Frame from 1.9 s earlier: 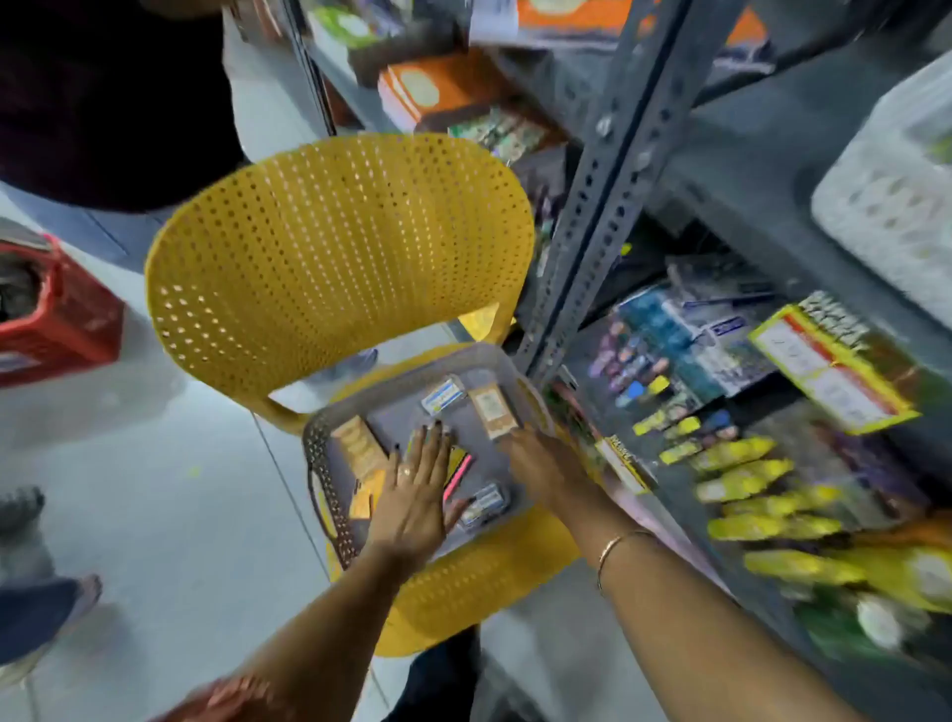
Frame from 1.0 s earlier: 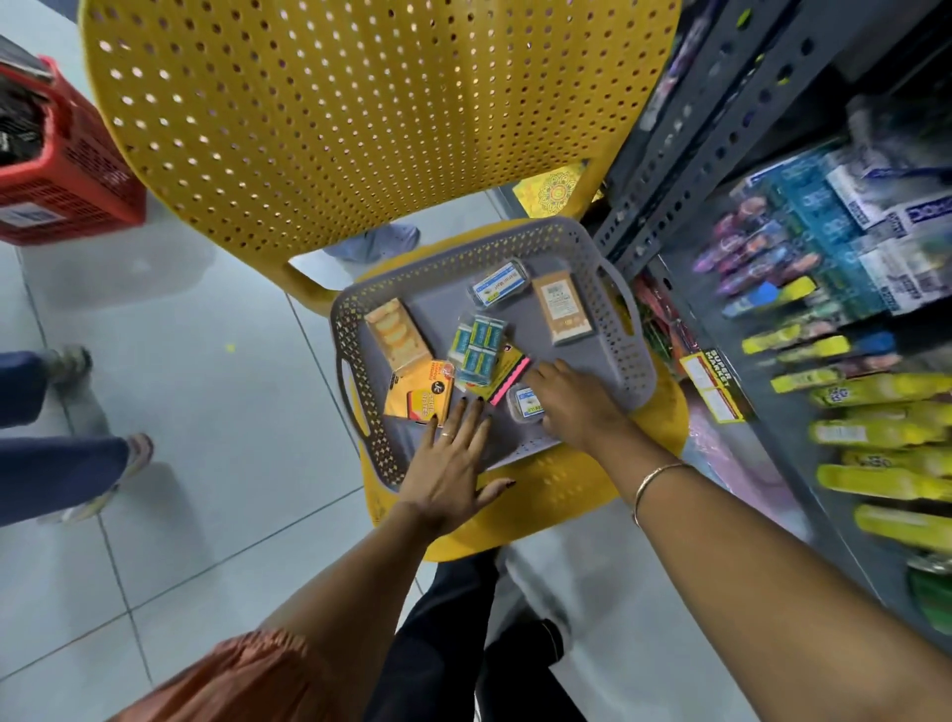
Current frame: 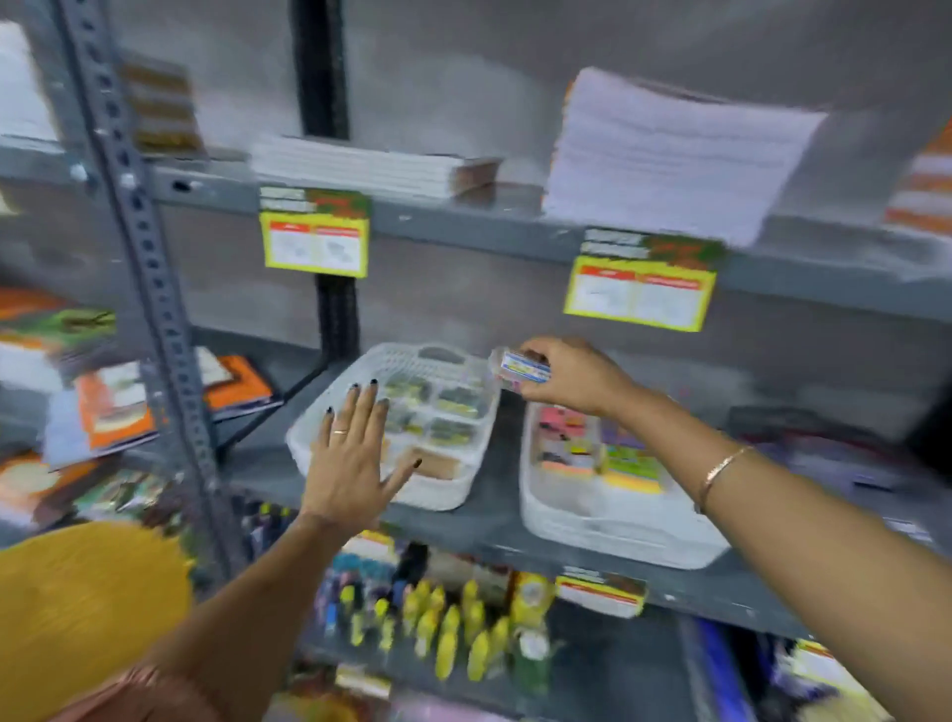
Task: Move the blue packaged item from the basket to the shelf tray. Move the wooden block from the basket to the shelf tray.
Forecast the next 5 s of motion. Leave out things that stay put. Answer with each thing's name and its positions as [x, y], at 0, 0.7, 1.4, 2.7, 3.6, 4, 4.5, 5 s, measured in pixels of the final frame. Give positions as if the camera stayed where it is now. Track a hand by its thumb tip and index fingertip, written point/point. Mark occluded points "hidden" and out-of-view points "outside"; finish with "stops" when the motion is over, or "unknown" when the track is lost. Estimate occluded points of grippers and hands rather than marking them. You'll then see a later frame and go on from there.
small clear box with blue label: [521, 368] [904, 516] [849, 557] hidden hidden hidden hidden hidden
left hand: [427, 445]/[388, 418] [830, 591]/[776, 515] [814, 609]/[744, 547] [366, 692]/[339, 638] outside outside outside outside
right hand: [524, 392]/[528, 369] [887, 537]/[870, 499] [843, 575]/[812, 535] [384, 466]/[383, 440] outside/[212, 710] outside outside outside/[204, 714]

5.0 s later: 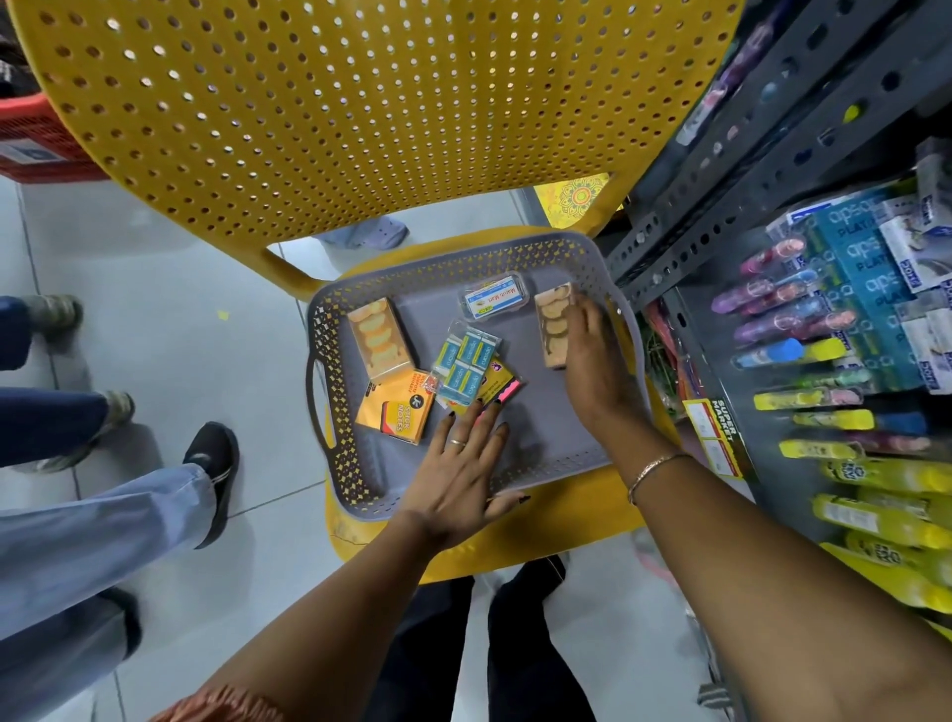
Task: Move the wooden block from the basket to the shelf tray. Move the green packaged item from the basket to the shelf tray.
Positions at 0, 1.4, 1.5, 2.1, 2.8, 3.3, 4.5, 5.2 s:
green and blue striped pack: [466, 363] [466, 363] [466, 363] [466, 363] [466, 363] [466, 363] [637, 158] hidden
left hand: [526, 486]/[499, 421] outside outside outside [742, 311]/[719, 190] [481, 491]/[454, 419] [536, 368]/[492, 263] outside

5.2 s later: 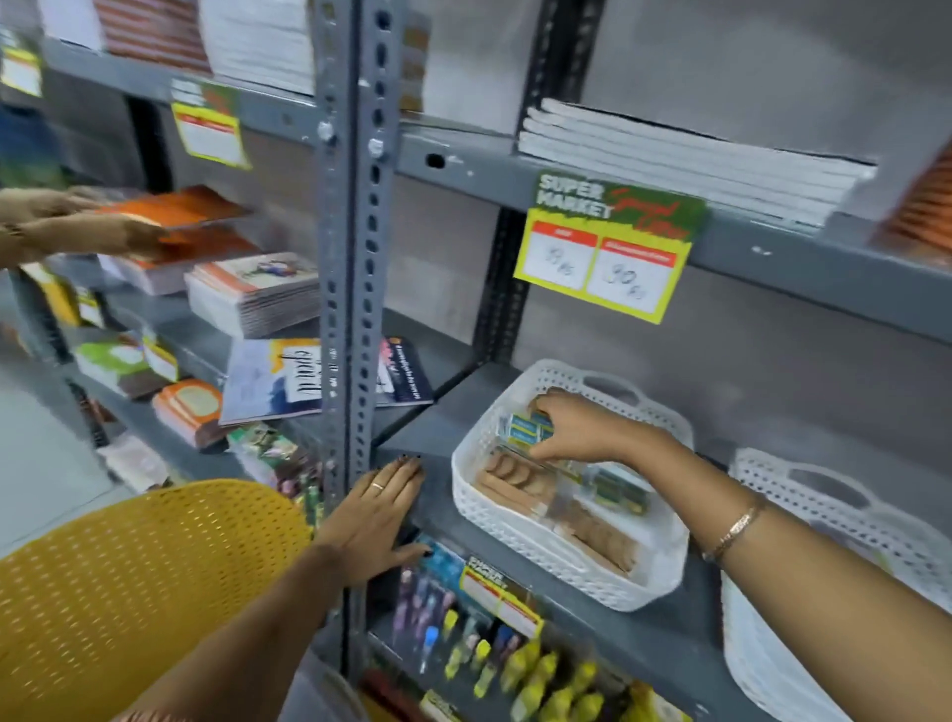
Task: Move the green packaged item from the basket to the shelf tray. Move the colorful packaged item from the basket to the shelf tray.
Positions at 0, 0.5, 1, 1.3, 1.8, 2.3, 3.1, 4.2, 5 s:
green and blue striped pack: [525, 429] [605, 478] [602, 483] [611, 491] stops
colorful yellow and pink pack: outside outside outside outside outside outside outside [842, 514] [788, 647]
left hand: [432, 551]/[413, 492] [452, 537]/[435, 472] [448, 538]/[437, 472] [446, 534]/[441, 460] outside/[267, 697] outside outside [762, 702]/[727, 597] [739, 721]/[704, 608]
right hand: [531, 452]/[543, 435] [602, 502]/[612, 472] [611, 511]/[607, 459] [578, 484]/[586, 430] [316, 620]/[307, 601] outside outside/[269, 692] [833, 569]/[827, 496] [797, 691]/[779, 609]

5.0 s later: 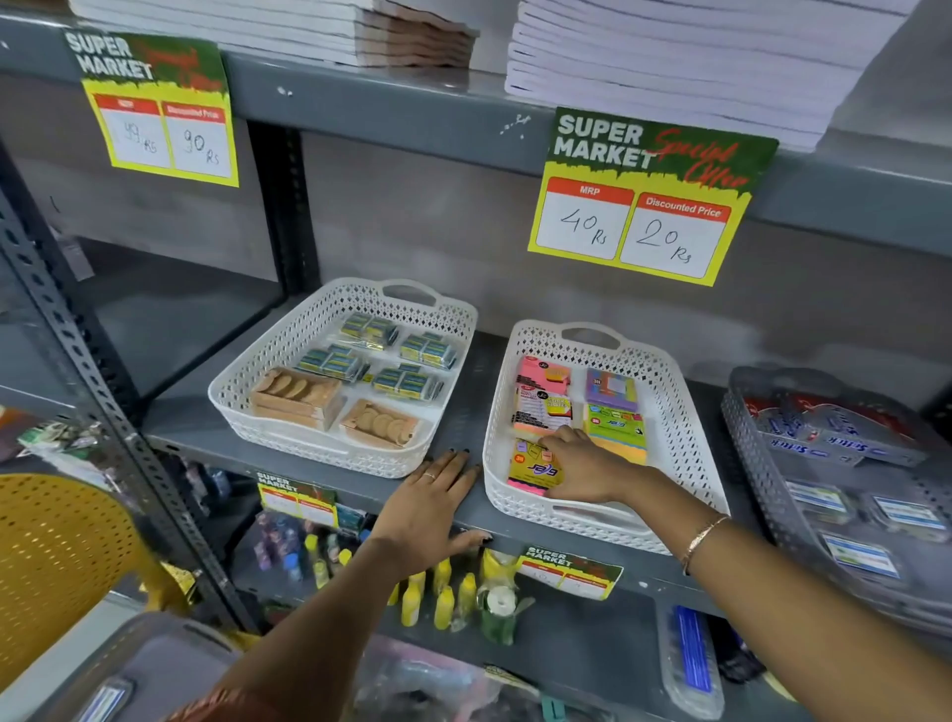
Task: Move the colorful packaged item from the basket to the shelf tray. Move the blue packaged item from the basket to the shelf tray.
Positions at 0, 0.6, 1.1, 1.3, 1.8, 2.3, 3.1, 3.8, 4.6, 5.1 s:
small clear box with blue label: [104, 703] [104, 703] [104, 703] [104, 703] [104, 703] outside [79, 643] [183, 350] [794, 427] [931, 532]
left hand: [491, 529]/[475, 456] [482, 524]/[471, 457] outside/[164, 701] outside outside outside outside [164, 497]/[145, 442] [805, 518]/[739, 437] [808, 603]/[729, 539]
right hand: [544, 495]/[540, 440] [468, 390]/[471, 365] [60, 554]/[87, 538] [51, 659]/[75, 644] outside [138, 714]/[97, 697] [88, 657]/[84, 625] [190, 375]/[201, 336] [810, 454]/[806, 420] [948, 564]/[936, 523]

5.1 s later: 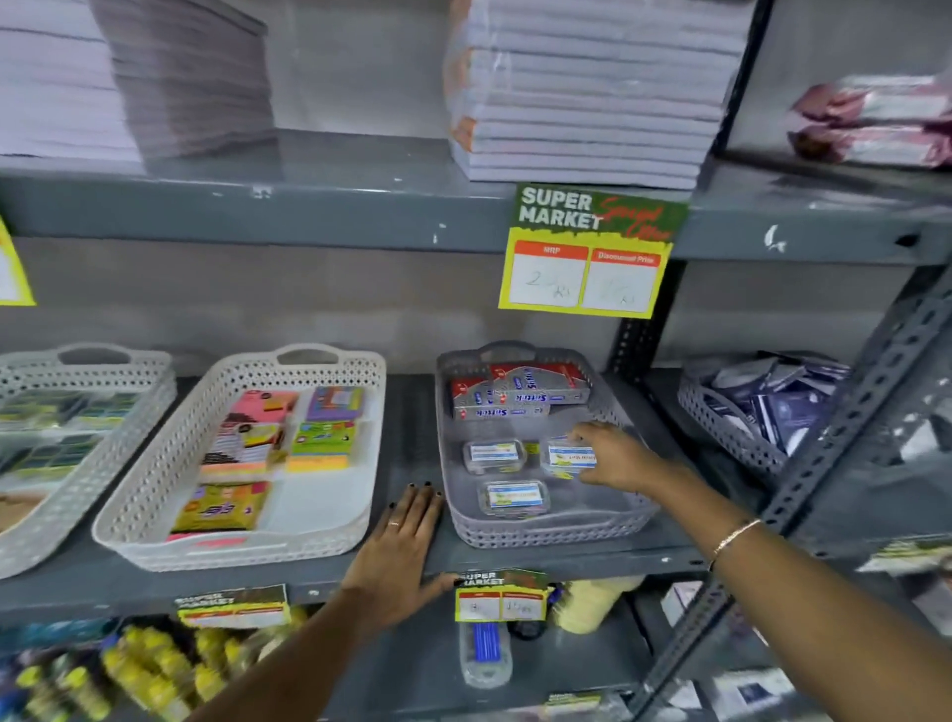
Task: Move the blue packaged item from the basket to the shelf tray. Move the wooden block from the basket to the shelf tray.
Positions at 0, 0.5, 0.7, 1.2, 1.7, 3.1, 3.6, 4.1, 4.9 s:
small clear box with blue label: [570, 456] [583, 489] [584, 489] [579, 489] hidden hidden hidden hidden hidden
left hand: [464, 554]/[426, 515] [465, 569]/[441, 507] [461, 578]/[445, 494] [464, 577]/[446, 492] [361, 646]/[358, 577] outside outside outside outside
right hand: [580, 478]/[576, 446] [604, 505]/[583, 474] [600, 506]/[575, 468] [585, 502]/[565, 462] [330, 429]/[324, 407] outside outside outside outside

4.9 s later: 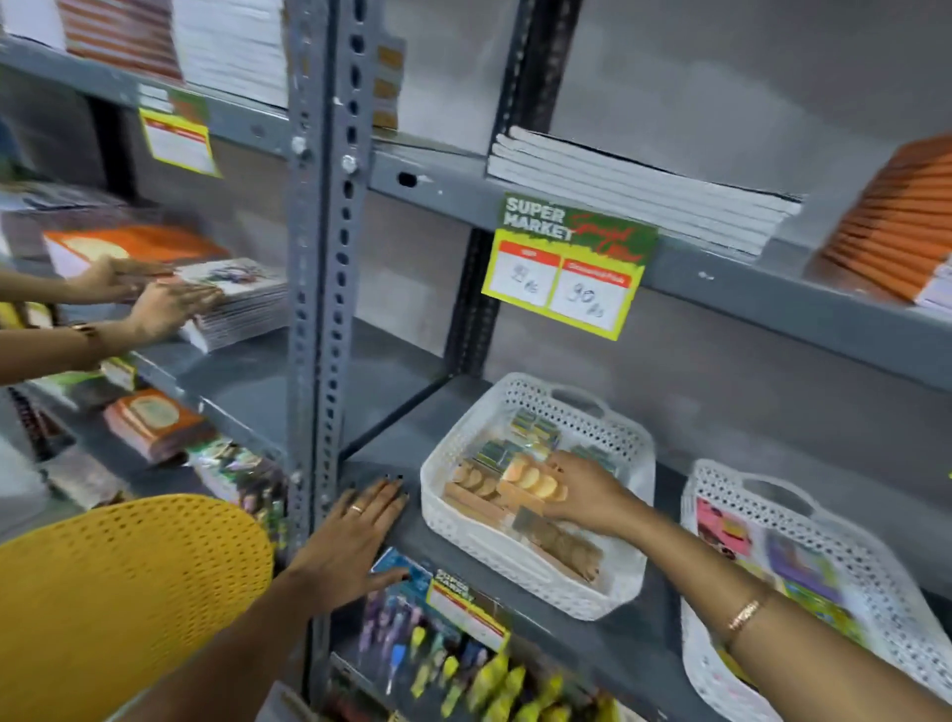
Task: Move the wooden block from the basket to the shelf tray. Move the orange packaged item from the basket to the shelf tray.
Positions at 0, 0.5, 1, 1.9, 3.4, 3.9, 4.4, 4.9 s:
wooden block pack with round pieces: [534, 481] [562, 526] [558, 524] hidden hidden [573, 536] stops
orange packet: outside outside outside outside outside [309, 503] [689, 497] [863, 671]
left hand: [409, 572]/[392, 517] [421, 539]/[390, 506] [420, 548]/[409, 476] outside outside [280, 672]/[248, 596] [611, 654]/[574, 550] outside/[636, 668]
right hand: [528, 516]/[541, 487] [561, 563]/[566, 517] [550, 546]/[557, 465] outside outside [318, 553]/[333, 479] [706, 556]/[708, 503] outside/[878, 642]

